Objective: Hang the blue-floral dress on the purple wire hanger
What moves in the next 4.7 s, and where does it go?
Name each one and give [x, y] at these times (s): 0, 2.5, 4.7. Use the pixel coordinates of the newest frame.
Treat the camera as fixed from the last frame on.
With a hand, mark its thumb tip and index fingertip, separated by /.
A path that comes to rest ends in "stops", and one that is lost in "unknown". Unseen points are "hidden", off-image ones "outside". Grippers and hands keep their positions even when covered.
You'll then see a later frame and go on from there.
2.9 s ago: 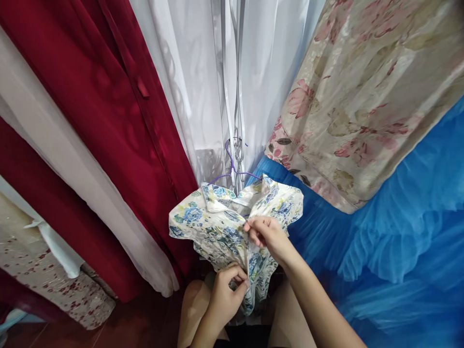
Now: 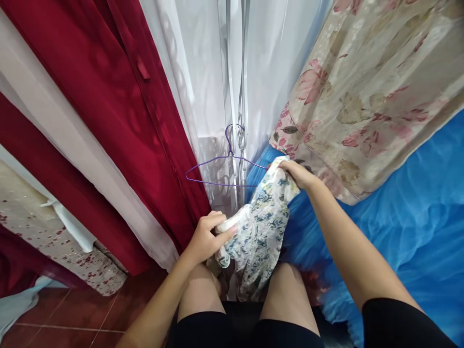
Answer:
blue-floral dress: [257, 230] [247, 231] [254, 205]
purple wire hanger: [231, 168] [247, 169] [249, 166]
left hand: [237, 228]/[221, 238] [222, 235]/[221, 231] unknown
right hand: [276, 165]/[275, 168] [317, 197]/[322, 195] [250, 207]/[248, 214]

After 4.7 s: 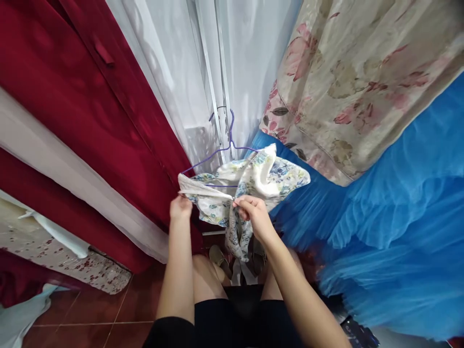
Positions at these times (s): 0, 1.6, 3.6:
blue-floral dress: [243, 196] [266, 252] [235, 221]
right hand: [239, 199]/[237, 206] [287, 212]/[281, 213] [296, 164]/[276, 173]

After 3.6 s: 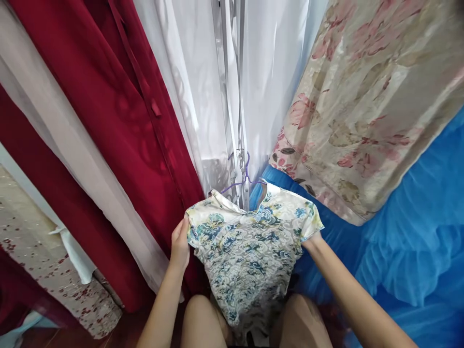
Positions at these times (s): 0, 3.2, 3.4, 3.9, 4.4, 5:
blue-floral dress: [248, 253] [232, 247] [238, 248] [250, 240] [242, 240] [239, 246]
purple wire hanger: [247, 184] [238, 189] [241, 189] [235, 190] stops
left hand: [189, 217]/[194, 214] [238, 288]/[234, 272] [234, 284]/[230, 274] [261, 293]/[256, 277] [253, 286]/[255, 291] [239, 212]/[243, 203]
right hand: [308, 200]/[288, 207] [246, 260]/[249, 268] [253, 266]/[260, 281] [259, 284]/[262, 297] [246, 222]/[246, 226] [248, 211]/[249, 216]

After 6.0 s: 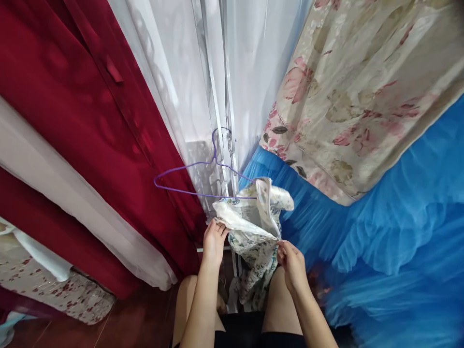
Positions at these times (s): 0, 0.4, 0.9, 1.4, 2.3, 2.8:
blue-floral dress: [255, 235] [274, 257] [273, 279] [274, 238] [245, 235] [231, 232]
left hand: [216, 218]/[217, 220] [277, 237]/[279, 242] [242, 269]/[245, 272] [243, 259]/[232, 267] [190, 240]/[189, 243] [166, 205]/[173, 203]
right hand: [278, 239]/[277, 248] [266, 266]/[260, 259] [301, 272]/[293, 263] unknown

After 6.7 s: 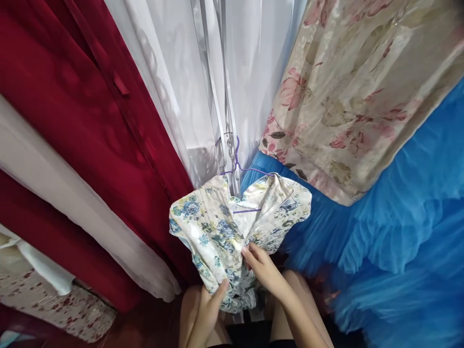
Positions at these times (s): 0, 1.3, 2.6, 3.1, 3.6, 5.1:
blue-floral dress: [233, 237] [243, 223] [246, 219] [259, 240] [293, 281] [248, 230]
purple wire hanger: [238, 177] [245, 178] [245, 178] [245, 178] [245, 178] [250, 174]
left hand: [224, 279]/[221, 264] [245, 262]/[247, 265] [177, 176]/[180, 177] [222, 227]/[222, 230] [301, 252]/[303, 257] [215, 189]/[207, 192]
right hand: [243, 248]/[248, 263] [244, 262]/[243, 278] [247, 215]/[253, 228] [287, 235]/[282, 246] [313, 259]/[275, 258] [292, 193]/[299, 169]

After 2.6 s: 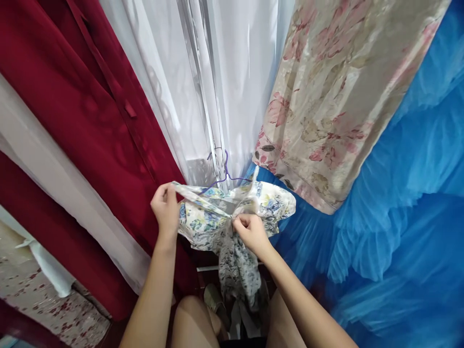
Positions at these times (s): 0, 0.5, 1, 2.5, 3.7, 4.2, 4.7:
blue-floral dress: [233, 224] [248, 246] [275, 284] [236, 235] [246, 249] [242, 248] [233, 249]
left hand: [173, 184]/[175, 186] [214, 232]/[215, 235] [282, 256]/[285, 261] [207, 196]/[199, 199] [189, 202]/[183, 214] [180, 198]/[182, 199] [171, 214]/[174, 214]
right hand: [235, 221]/[239, 233] [273, 242]/[269, 252] [294, 264]/[262, 264] [278, 201]/[285, 179] [296, 216]/[294, 204] [285, 214]/[285, 221] [277, 207]/[255, 205]

